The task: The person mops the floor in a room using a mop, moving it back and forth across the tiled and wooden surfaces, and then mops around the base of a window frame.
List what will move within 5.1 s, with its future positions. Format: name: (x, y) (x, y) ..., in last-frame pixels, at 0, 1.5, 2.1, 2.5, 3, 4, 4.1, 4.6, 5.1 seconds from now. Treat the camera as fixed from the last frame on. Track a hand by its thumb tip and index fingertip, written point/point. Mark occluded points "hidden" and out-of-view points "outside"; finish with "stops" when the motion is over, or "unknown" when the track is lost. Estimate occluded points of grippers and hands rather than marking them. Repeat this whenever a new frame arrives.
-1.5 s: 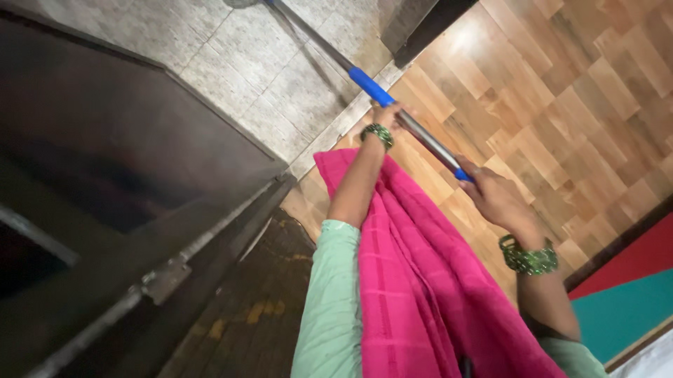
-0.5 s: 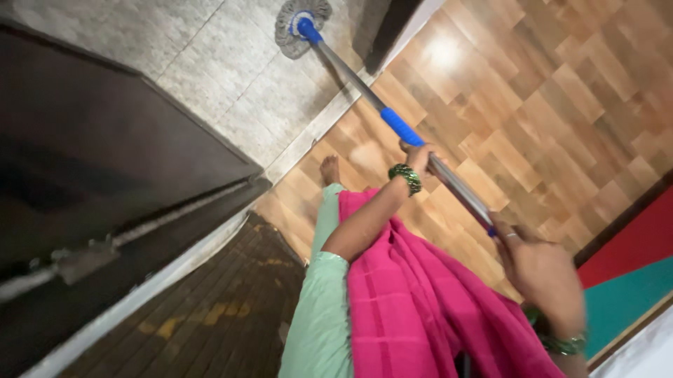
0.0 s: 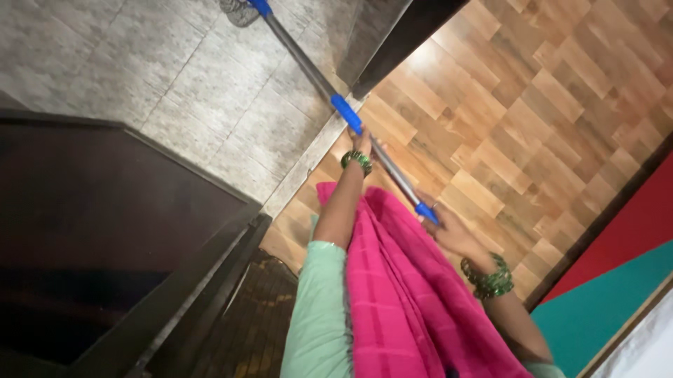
spin mop with steel and blue handle: (343, 107) (439, 160) (358, 100) (411, 143) (424, 164) (263, 141) (277, 160) (358, 207) (279, 187)
left hand: (367, 123)/(357, 125) (450, 177)/(443, 173) (370, 111)/(360, 108) (434, 151)/(429, 152) (458, 177)/(434, 173) (303, 140)/(291, 140) (316, 155)/(301, 154) (406, 193)/(397, 196) (332, 167)/(334, 175)
right hand: (422, 219)/(419, 190) (569, 283)/(560, 246) (448, 204)/(437, 165) (544, 240)/(523, 201) (593, 251)/(568, 216) (371, 224)/(345, 191) (389, 238)/(362, 206) (529, 274)/(491, 237) (407, 245)/(391, 216)

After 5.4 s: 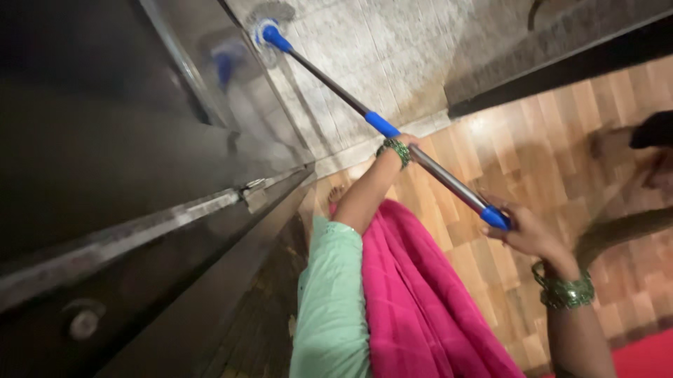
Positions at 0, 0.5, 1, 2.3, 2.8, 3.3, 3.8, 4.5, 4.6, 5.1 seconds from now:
spin mop with steel and blue handle: (379, 123) (409, 192) (462, 273) (415, 178) (486, 254) (461, 174) (429, 134) (497, 237) (496, 232) (489, 148)
left hand: (422, 139)/(420, 145) (448, 203)/(427, 197) (529, 292)/(526, 297) (453, 189)/(446, 189) (544, 291)/(540, 289) (485, 197)/(480, 196) (450, 146)/(440, 141) (531, 268)/(527, 266) (527, 262)/(524, 260) (501, 167)/(498, 171)
right hand: (482, 233)/(482, 199) (517, 329)/(515, 291) outside (512, 314)/(512, 279) outside (556, 316)/(556, 283) (485, 260)/(493, 232) outside outside/(622, 371) (566, 273)/(581, 242)

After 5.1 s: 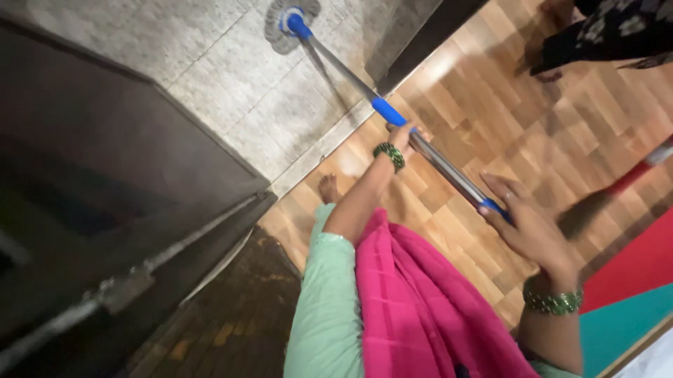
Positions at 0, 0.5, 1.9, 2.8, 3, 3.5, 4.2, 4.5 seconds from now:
spin mop with steel and blue handle: (385, 109) (371, 95) (402, 135) (393, 165) (428, 203) (385, 190) (256, 158) (311, 186)
left hand: (415, 116)/(415, 121) (401, 114)/(371, 109) (440, 142)/(432, 138) (432, 169)/(428, 169) (472, 205)/(471, 205) (427, 192)/(426, 195) (296, 161)/(284, 162) (351, 176)/(344, 175)
right hand: (481, 210)/(483, 175) (447, 218)/(438, 189) (507, 253)/(500, 208) (520, 267)/(504, 229) (606, 313)/(586, 266) (527, 285)/(520, 248) (359, 238)/(341, 206) (437, 259)/(410, 225)

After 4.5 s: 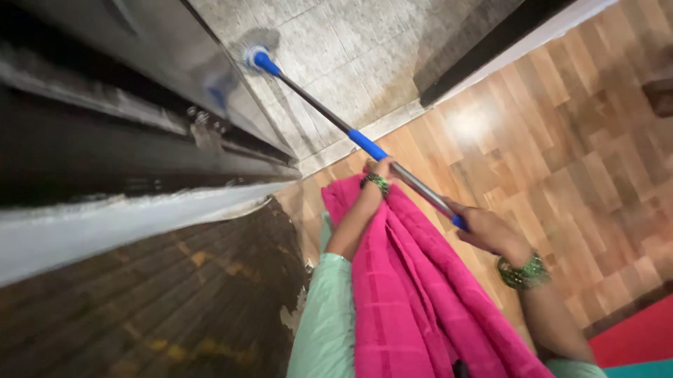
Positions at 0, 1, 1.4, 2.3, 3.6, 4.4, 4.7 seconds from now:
spin mop with steel and blue handle: (363, 142) (384, 141) (328, 73) (287, 66) (219, 201) (200, 140) (197, 96)
left hand: (397, 152)/(390, 152) (420, 149)/(419, 158) (375, 136)/(359, 100) (289, 130)/(257, 117) (214, 286)/(196, 281) (201, 211)/(198, 219) (206, 162)/(201, 165)
right hand: (460, 232)/(445, 195) (489, 243)/(474, 210) (378, 143)/(365, 118) (346, 130)/(336, 118) (245, 204)/(232, 194) (229, 146)/(220, 141) (229, 112)/(220, 108)

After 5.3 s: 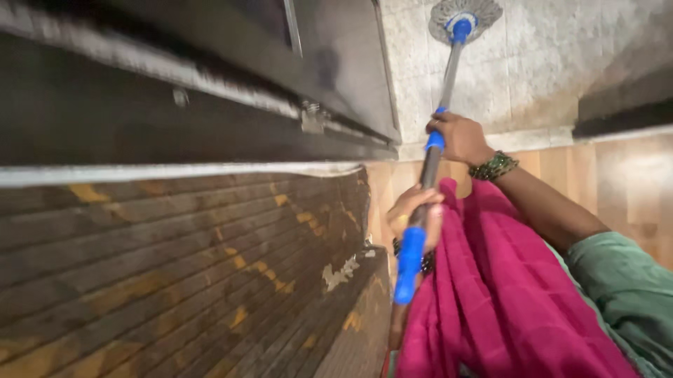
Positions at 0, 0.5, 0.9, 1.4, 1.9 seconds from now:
spin mop with steel and blue handle: (439, 126) (411, 208) (448, 146) (472, 58) (453, 129)
left hand: (436, 205)/(429, 193) (356, 332)/(343, 319) (412, 258)/(398, 249) (435, 122)/(430, 128) (400, 187)/(400, 191)
right hand: (432, 145)/(427, 130) (391, 214)/(399, 206) (428, 164)/(433, 152) (456, 83)/(461, 69) (439, 145)/(440, 131)

